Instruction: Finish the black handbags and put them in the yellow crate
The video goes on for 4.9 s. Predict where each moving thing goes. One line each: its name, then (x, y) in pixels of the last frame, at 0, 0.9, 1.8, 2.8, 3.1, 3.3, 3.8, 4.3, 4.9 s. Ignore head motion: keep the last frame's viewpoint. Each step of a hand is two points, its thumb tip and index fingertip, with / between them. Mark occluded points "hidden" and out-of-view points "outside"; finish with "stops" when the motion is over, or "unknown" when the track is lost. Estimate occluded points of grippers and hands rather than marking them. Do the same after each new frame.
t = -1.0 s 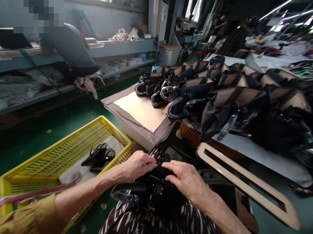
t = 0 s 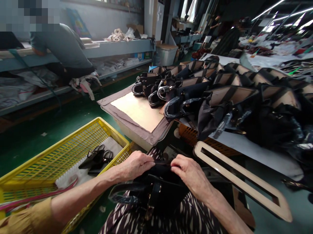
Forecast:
left hand: (154, 164)/(148, 171) (155, 166)/(149, 173) (155, 165)/(151, 171) (156, 167)/(154, 169) (154, 167)/(153, 171) (152, 166)/(153, 171) (148, 165)/(151, 166) (161, 166)/(158, 168) (167, 164)/(168, 163)
right hand: (174, 167)/(172, 172) (174, 181)/(166, 179) (174, 181)/(167, 175) (172, 164)/(174, 169) (171, 163)/(174, 166) (171, 161)/(173, 165) (169, 163)/(170, 164) (175, 175)/(174, 160) (176, 173)/(172, 175)

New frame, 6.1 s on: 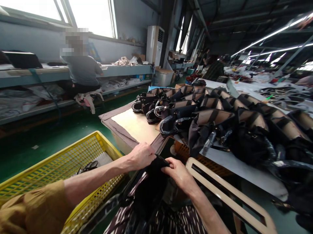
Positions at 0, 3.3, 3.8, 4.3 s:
black handbag with wrapped handles: (149, 189) hidden hidden (170, 190)

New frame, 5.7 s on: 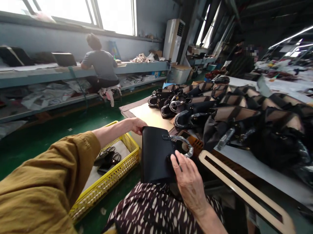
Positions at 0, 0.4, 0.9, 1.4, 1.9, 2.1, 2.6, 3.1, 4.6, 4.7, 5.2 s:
black handbag with wrapped handles: (159, 156) (155, 165) (168, 165) (169, 162) (161, 180) (161, 179) (162, 182) (159, 182) (158, 184) stops
right hand: (180, 170)/(171, 157) (181, 162)/(168, 153) (177, 138)/(184, 144) (195, 145)/(200, 158) (189, 179)/(187, 187) (189, 180)/(185, 190) (194, 181)/(192, 191) (196, 182)/(192, 183) (177, 160)/(178, 167) (177, 160)/(179, 167) (172, 161)/(174, 165)

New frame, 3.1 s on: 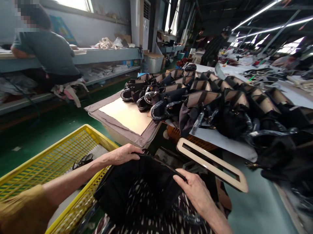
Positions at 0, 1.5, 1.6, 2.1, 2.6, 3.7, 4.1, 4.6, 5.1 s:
black handbag with wrapped handles: (139, 190) (139, 191) (139, 191) (138, 193) (139, 196) (143, 192) (143, 190) stops
left hand: (139, 158)/(143, 160) (142, 160)/(145, 161) (143, 160)/(143, 162) (143, 160)/(143, 163) (148, 165)/(147, 162) (157, 161)/(159, 163) (153, 162)/(160, 159) (155, 158)/(156, 160) (155, 160)/(154, 162)
right hand: (176, 176)/(173, 176) (157, 157)/(159, 163) (157, 157)/(160, 163) (153, 159)/(155, 163) (152, 158)/(153, 161) (166, 167)/(167, 173) (162, 163)/(161, 168) (160, 160)/(165, 169) (158, 163)/(166, 170)

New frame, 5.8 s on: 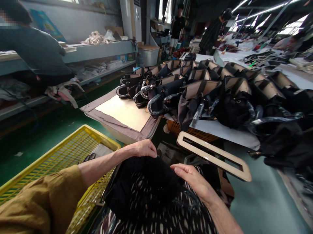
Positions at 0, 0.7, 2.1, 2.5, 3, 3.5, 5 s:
black handbag with wrapped handles: (143, 187) (144, 186) (146, 171) (144, 146) (140, 180) (139, 182) (142, 184)
left hand: (155, 157)/(155, 160) (158, 159)/(159, 159) (122, 172)/(128, 160) (122, 137)/(128, 132) (127, 153)/(132, 156) (129, 154)/(130, 156) (139, 159)/(141, 160)
right hand: (174, 170)/(168, 170) (160, 160)/(159, 158) (146, 143)/(147, 146) (152, 125)/(155, 129) (154, 155)/(159, 162) (154, 155)/(158, 162) (153, 159)/(158, 166)

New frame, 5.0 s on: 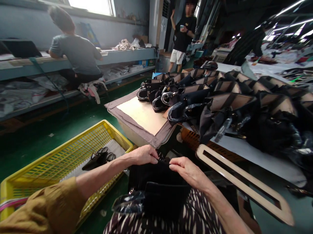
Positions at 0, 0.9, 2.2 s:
right hand: (171, 167)/(176, 175) (164, 165)/(167, 173) (155, 160)/(155, 167)

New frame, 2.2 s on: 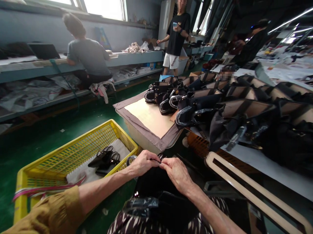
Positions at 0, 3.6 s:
black handbag with beige interior: (170, 103) (149, 130)
left hand: (159, 164)/(161, 166) (169, 130)/(167, 137)

